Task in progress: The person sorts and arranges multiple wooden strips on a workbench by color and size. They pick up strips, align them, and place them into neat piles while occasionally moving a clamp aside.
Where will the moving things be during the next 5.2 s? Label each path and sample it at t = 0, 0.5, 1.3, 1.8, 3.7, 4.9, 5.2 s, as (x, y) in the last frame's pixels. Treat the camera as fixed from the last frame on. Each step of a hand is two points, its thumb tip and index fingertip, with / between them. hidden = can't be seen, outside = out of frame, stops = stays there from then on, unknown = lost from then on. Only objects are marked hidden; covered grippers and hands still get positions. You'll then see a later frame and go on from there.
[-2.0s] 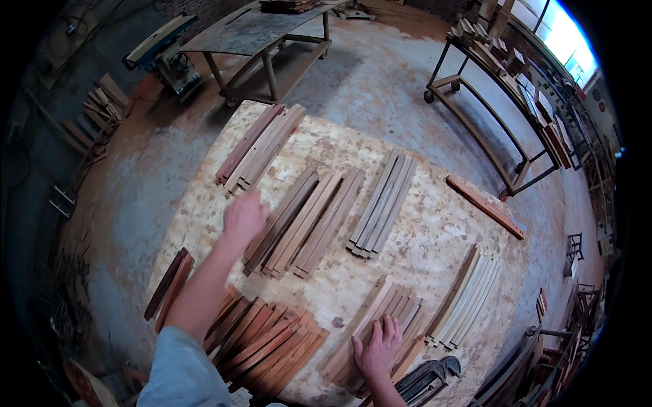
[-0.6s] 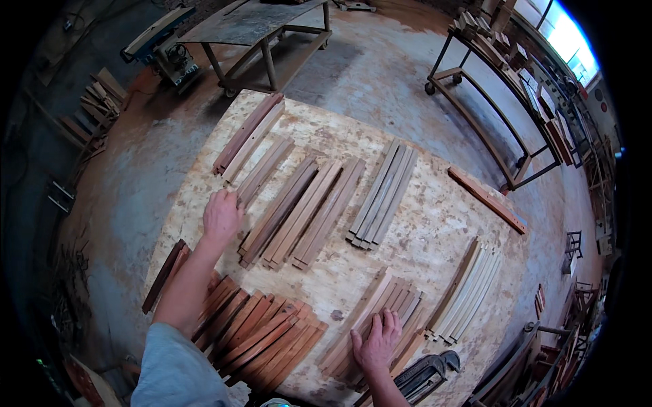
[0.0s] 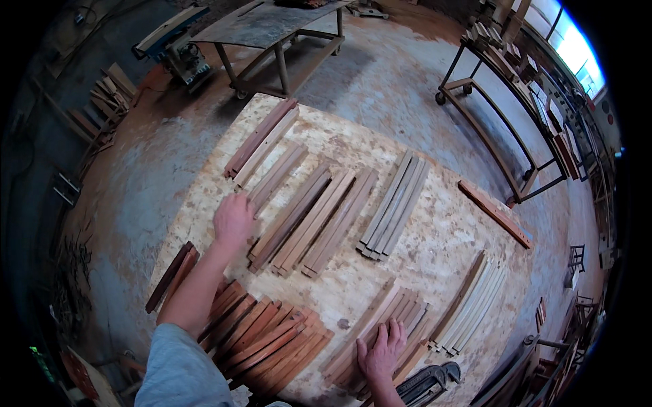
brown wooden strips: (275, 179) (267, 190) stops
pale wooden strip with a knot: (266, 147) (266, 146) (254, 158) (258, 178) (300, 205) (327, 207) (351, 230)
left hand: (248, 206)/(243, 197) (243, 184)/(233, 179) (232, 193)/(236, 193) (233, 212)/(230, 203) (271, 237)/(274, 231) (308, 244)/(295, 228) (335, 270)/(314, 254)

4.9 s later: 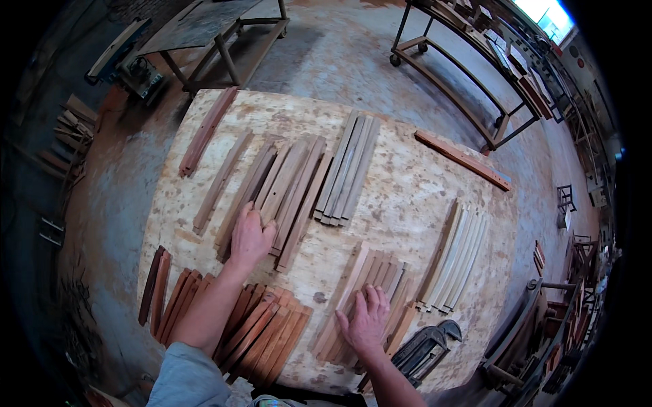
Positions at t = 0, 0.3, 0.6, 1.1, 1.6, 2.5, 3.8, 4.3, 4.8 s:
pale wooden strip with a knot: (282, 183) (308, 200) (311, 202) (311, 220) (311, 220) (269, 205) (393, 175) (401, 177) (393, 184)
tan wooden strip bundle: (275, 195) (275, 195) (275, 195) (275, 195) (275, 195) (308, 200) (408, 186) (412, 180) (406, 187)
left hand: (270, 223)/(255, 210) (299, 244)/(277, 232) (305, 250)/(292, 242) (256, 247)/(253, 219) (260, 239)/(249, 212) (263, 263)/(263, 246) (392, 213)/(374, 196) (390, 215)/(381, 204) (227, 233)/(220, 219)
right hand: (339, 314)/(359, 294) (339, 313)/(359, 294) (339, 312)/(360, 293) (339, 311)/(359, 293) (314, 288)/(340, 262) (289, 230)/(298, 225) (403, 196)/(407, 186) (408, 198)/(417, 196) (382, 353)/(362, 352)

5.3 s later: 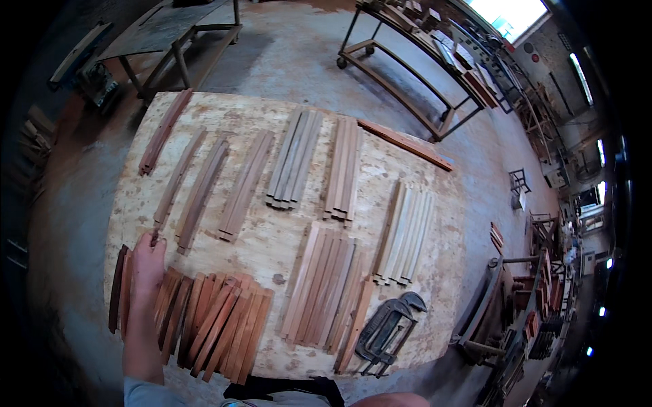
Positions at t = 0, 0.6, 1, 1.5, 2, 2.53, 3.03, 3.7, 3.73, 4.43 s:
reddish-brown wooden strip bundle: (164, 130) (164, 130) (164, 130) (162, 133) (162, 131) (159, 137) (157, 137) (84, 259) (84, 264) (104, 284)
left hand: (162, 241)/(157, 229) (152, 297)/(145, 286) (156, 270)/(153, 259) (149, 177)/(144, 174) (151, 165)/(146, 163) (157, 172)/(151, 162) (161, 165)/(156, 166) (96, 297)/(96, 287) (98, 300)/(96, 290) (117, 319)/(107, 302)

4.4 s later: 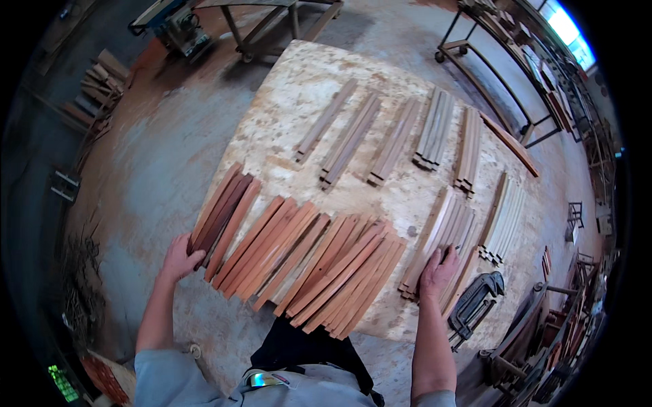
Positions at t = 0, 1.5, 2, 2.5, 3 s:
reddish-brown wooden strip bundle: (217, 207) (318, 174) stops
brown wooden strips: (325, 119) (346, 122) (331, 99) (332, 99) (330, 106)
dark brown wooden strip bundle: (349, 139) (352, 136) (338, 108) (339, 107) (337, 114)
left hand: (200, 254)/(192, 234) (327, 158)/(319, 140) (322, 141)/(309, 121) (325, 130)/(309, 115) (387, 170)/(375, 147)
right hand: (437, 252)/(452, 245) (424, 257)/(445, 250) stops

